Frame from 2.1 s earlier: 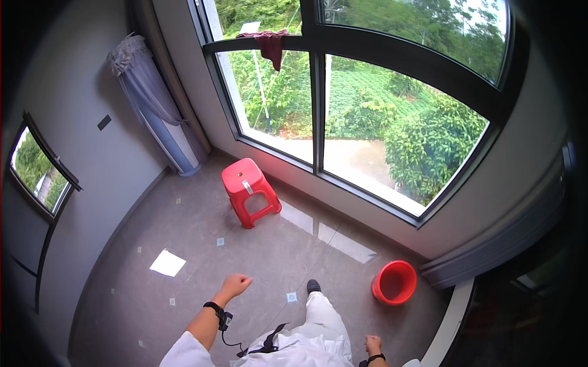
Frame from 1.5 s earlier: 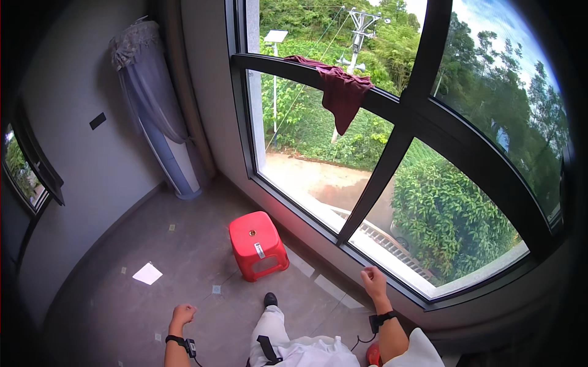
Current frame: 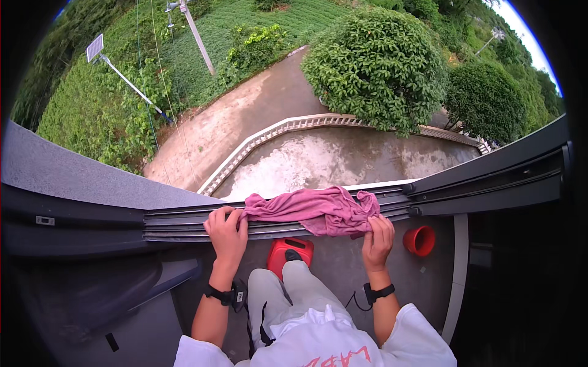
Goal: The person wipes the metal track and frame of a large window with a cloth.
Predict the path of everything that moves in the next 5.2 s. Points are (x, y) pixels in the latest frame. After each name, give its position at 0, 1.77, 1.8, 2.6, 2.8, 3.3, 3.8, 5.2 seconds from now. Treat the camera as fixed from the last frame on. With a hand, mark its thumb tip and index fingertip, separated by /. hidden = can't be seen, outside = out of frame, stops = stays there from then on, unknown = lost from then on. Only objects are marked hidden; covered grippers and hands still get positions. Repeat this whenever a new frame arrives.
pink cloth: (314, 210) (348, 262) (350, 262) (337, 265) (363, 258) (395, 229) (360, 251) hidden
left hand: (244, 217)/(240, 211) (329, 296)/(338, 274) (335, 290)/(341, 269) (311, 242)/(306, 230) (244, 219)/(240, 205) (221, 222)/(212, 208) (228, 218)/(216, 202) (257, 178)/(247, 161)
right hand: (369, 229)/(371, 219) (346, 280)/(343, 262) (348, 279)/(345, 258) (356, 248)/(357, 238) (399, 230)/(402, 223) (393, 226)/(398, 221) (403, 224)/(405, 222) (390, 198)/(391, 199)

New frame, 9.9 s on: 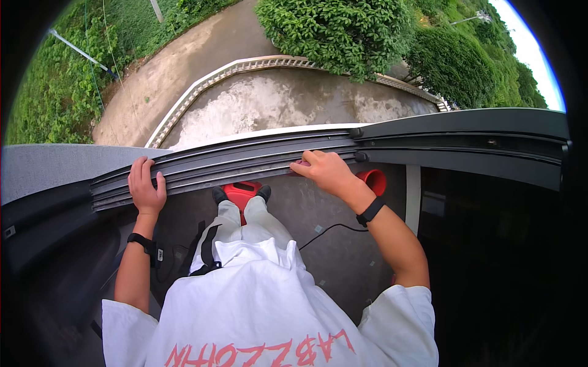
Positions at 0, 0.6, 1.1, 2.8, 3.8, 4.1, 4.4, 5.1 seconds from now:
pink cloth: (301, 164) (283, 169) (272, 172) (213, 187) (194, 192) (174, 198) (171, 198) (128, 203)
left hand: (157, 174)/(151, 162) (159, 177)/(151, 163) (162, 177)/(155, 164) (130, 165)/(126, 162) (131, 167)/(125, 162) (127, 170)/(122, 167) (123, 216)/(123, 214) (156, 229)/(155, 226)
right hand: (310, 171)/(295, 167) (295, 176)/(283, 174) (279, 179)/(270, 176) (218, 181)/(205, 181) (202, 187)/(188, 186) (171, 189)/(161, 191) (175, 186)/(165, 188) (120, 199)/(111, 190)

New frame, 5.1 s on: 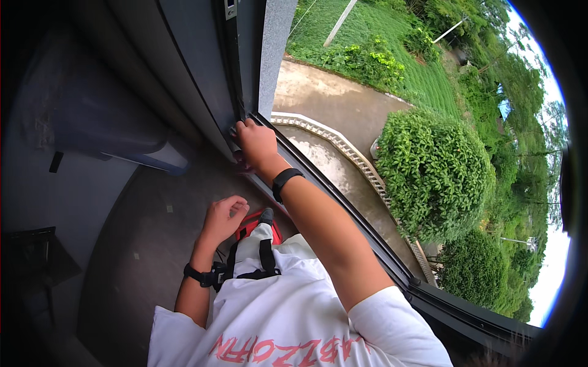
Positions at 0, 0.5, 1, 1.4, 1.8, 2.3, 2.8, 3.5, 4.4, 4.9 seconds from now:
pink cloth: (242, 160) (237, 146) (232, 132) (233, 133) (244, 131) (308, 170) (307, 178) (316, 171) (288, 199) (286, 200)
left hand: (246, 207)/(244, 203) (239, 229)/(234, 220) (235, 237)/(231, 222) (232, 233)/(227, 219) (238, 234)/(233, 218) (245, 195)/(242, 174) (308, 190)/(304, 160) (305, 189)/(305, 171) (298, 181)/(300, 160) (299, 181)/(300, 162)
right hand: (238, 147)/(243, 133) (236, 131)/(236, 128) (233, 134)/(236, 132) (237, 139)/(243, 135) (248, 137)/(254, 135) (340, 146)/(342, 147) (317, 147)/(323, 140) (241, 135)/(240, 136) (235, 135)/(234, 136) (229, 134)/(231, 135)

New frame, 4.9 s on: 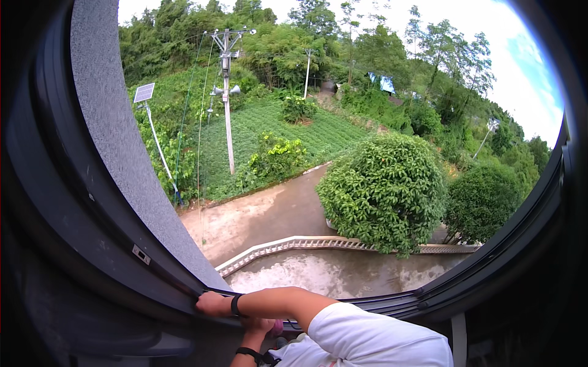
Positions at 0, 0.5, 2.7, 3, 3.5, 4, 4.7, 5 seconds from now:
pink cloth: (277, 328) (276, 326) (279, 303) (284, 320) (281, 297) (279, 294) (278, 303) (277, 304)
left hand: (275, 309)/(265, 297) (276, 311)/(267, 299) (274, 305)/(267, 300) (276, 309)/(269, 303) (286, 308)/(276, 296) (286, 311)/(277, 298) (279, 301)/(267, 298) (272, 299)/(268, 296)
right hand: (203, 308)/(205, 308) (201, 307)/(202, 307) (304, 265)/(316, 269) (228, 309)/(227, 309) (218, 308)/(216, 309) (213, 310)/(215, 309) (299, 261)/(304, 258) (307, 279)/(311, 280)

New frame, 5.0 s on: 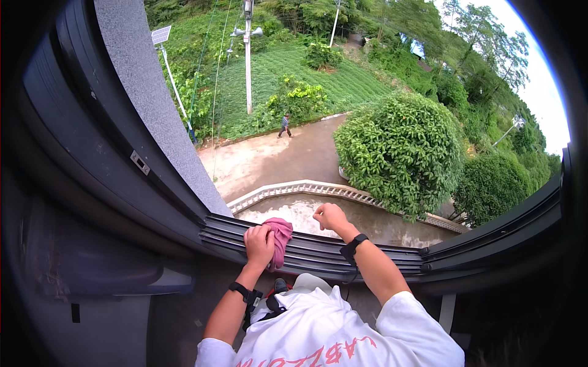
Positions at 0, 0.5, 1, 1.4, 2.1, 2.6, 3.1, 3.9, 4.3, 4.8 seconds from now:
pink cloth: (278, 238) (270, 222) (258, 206) (229, 254) (233, 267) (222, 261) (234, 274) (250, 273) (322, 279) (410, 282)
left hand: (274, 233)/(270, 229) (251, 203)/(256, 198) (201, 193)/(208, 187) (181, 244)/(184, 238) (237, 289)/(235, 283) (231, 287)/(228, 280) (225, 291)/(223, 281) (225, 304)/(221, 291) (268, 306)/(267, 288) (265, 234)/(263, 223)
right hand: (313, 216)/(317, 218) (289, 215)/(280, 219) (336, 162)/(325, 176) (265, 238)/(252, 236) (230, 259)/(228, 248) (220, 262)/(219, 248) (210, 264)/(211, 250) (257, 260)/(246, 262) (329, 277)/(320, 289) (419, 275)/(419, 269)

